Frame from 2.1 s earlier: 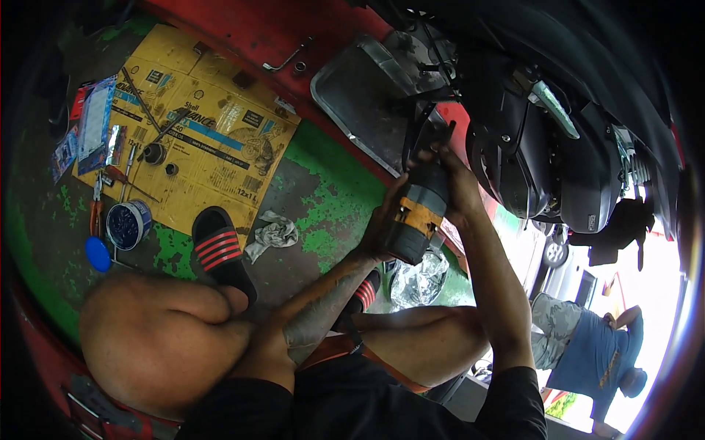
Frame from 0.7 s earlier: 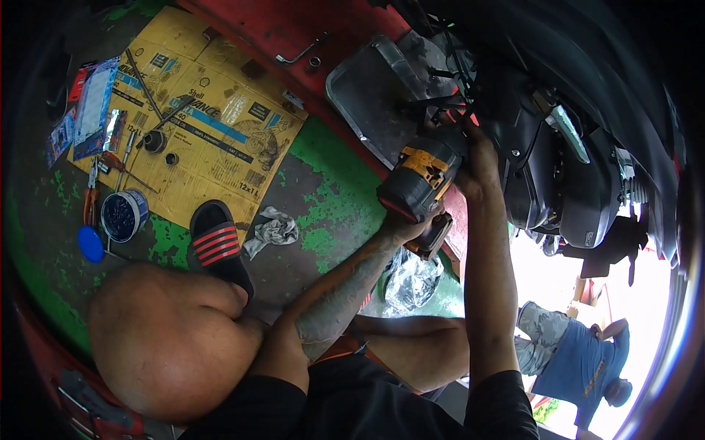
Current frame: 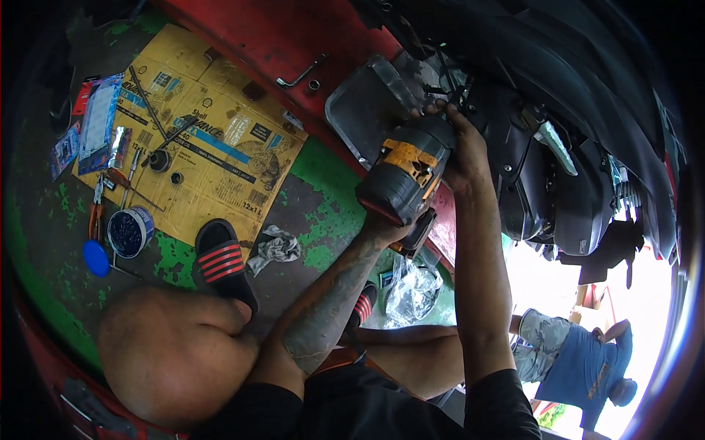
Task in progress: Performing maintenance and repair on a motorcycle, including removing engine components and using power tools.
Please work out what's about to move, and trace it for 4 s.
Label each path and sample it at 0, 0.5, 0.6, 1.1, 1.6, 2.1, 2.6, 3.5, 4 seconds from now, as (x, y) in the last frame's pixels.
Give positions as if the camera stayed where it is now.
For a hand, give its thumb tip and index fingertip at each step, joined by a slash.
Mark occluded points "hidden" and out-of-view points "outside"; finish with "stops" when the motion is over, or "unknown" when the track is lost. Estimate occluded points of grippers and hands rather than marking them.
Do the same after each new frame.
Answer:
black and orange cordless impact wrench: (405, 174) (405, 164) (411, 163) (412, 159) (402, 198) (444, 304) hidden (152, 282) (152, 282)
L-shaped socket wrench: (301, 75) (301, 75) (301, 75) (301, 75) (301, 75) (301, 75) (301, 75) (301, 75) (316, 64)
slim steel socket bit: hidden hidden hidden hidden hidden (437, 176) (393, 171) (312, 227) (320, 212)
left hand: (427, 198)/(425, 187) (431, 190)/(426, 185) (431, 189)/(427, 185) (435, 186)/(434, 180) (413, 209)/(413, 210) (419, 286)/(460, 243) unknown
right hand: (454, 108)/(441, 107) (458, 103)/(438, 100) (460, 103)/(439, 100) (462, 98)/(437, 96) (444, 123)/(430, 124) (444, 162)/(439, 158) (391, 173)/(379, 173) (300, 226)/(294, 237) (310, 206)/(293, 208)

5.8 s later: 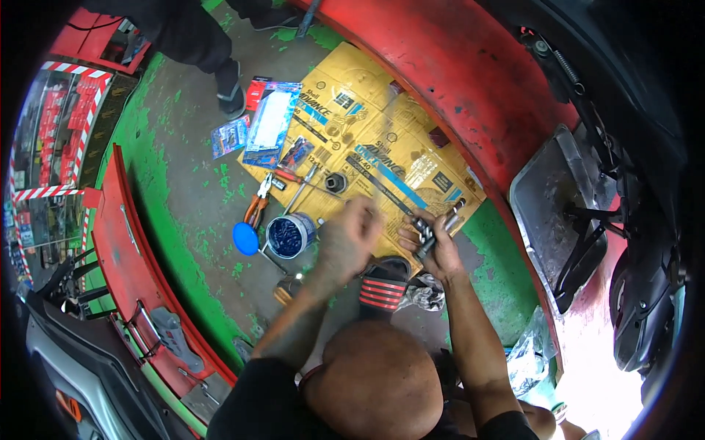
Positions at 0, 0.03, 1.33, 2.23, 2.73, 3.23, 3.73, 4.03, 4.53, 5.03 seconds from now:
L-shaped socket wrench: (443, 222) (437, 221) (443, 316) (417, 286) (429, 295) (430, 296) (437, 296) (433, 296) (445, 310) outside
slim steel socket bit: (421, 227) (414, 222) (442, 270) hidden hidden hidden hidden hidden hidden hidden
dark T-handle wrench: (376, 181) (395, 177) (437, 264) (446, 266) (454, 280) (451, 281) (458, 279) (456, 276) (462, 278) outside
large round steel socket tool: (335, 183) (335, 183) (409, 248) (432, 293) (444, 305) (442, 306) (448, 305) (445, 304) (462, 320) outside
red-handled screwdriver: (295, 179) (295, 179) (295, 179) (299, 189) (264, 185) (287, 170) (274, 177) (281, 171) (266, 191) hidden
orange-handled pliers: (259, 201) (259, 201) (259, 201) (259, 200) (259, 199) (279, 180) (265, 195) (265, 193) (251, 213) hidden
small chrome socket: (278, 184) (278, 184) (278, 184) (278, 184) (278, 184) (284, 185) (271, 190) (270, 185) (255, 199) hidden
left hand: (366, 202)/(360, 201) (377, 218)/(369, 214) (420, 235)/(418, 237) (296, 184)/(300, 178) (268, 208)/(256, 187) (294, 184)/(281, 178) (273, 205)/(266, 202) (271, 202)/(262, 197) (258, 233)/(244, 223) outside
right hand: (438, 220)/(419, 214) (433, 215)/(412, 210) (425, 278)/(417, 274) (446, 279)/(420, 274) (458, 293)/(432, 291) (455, 292)/(429, 292) (462, 290)/(437, 289) (458, 290)/(433, 289) (466, 303)/(436, 307) unknown

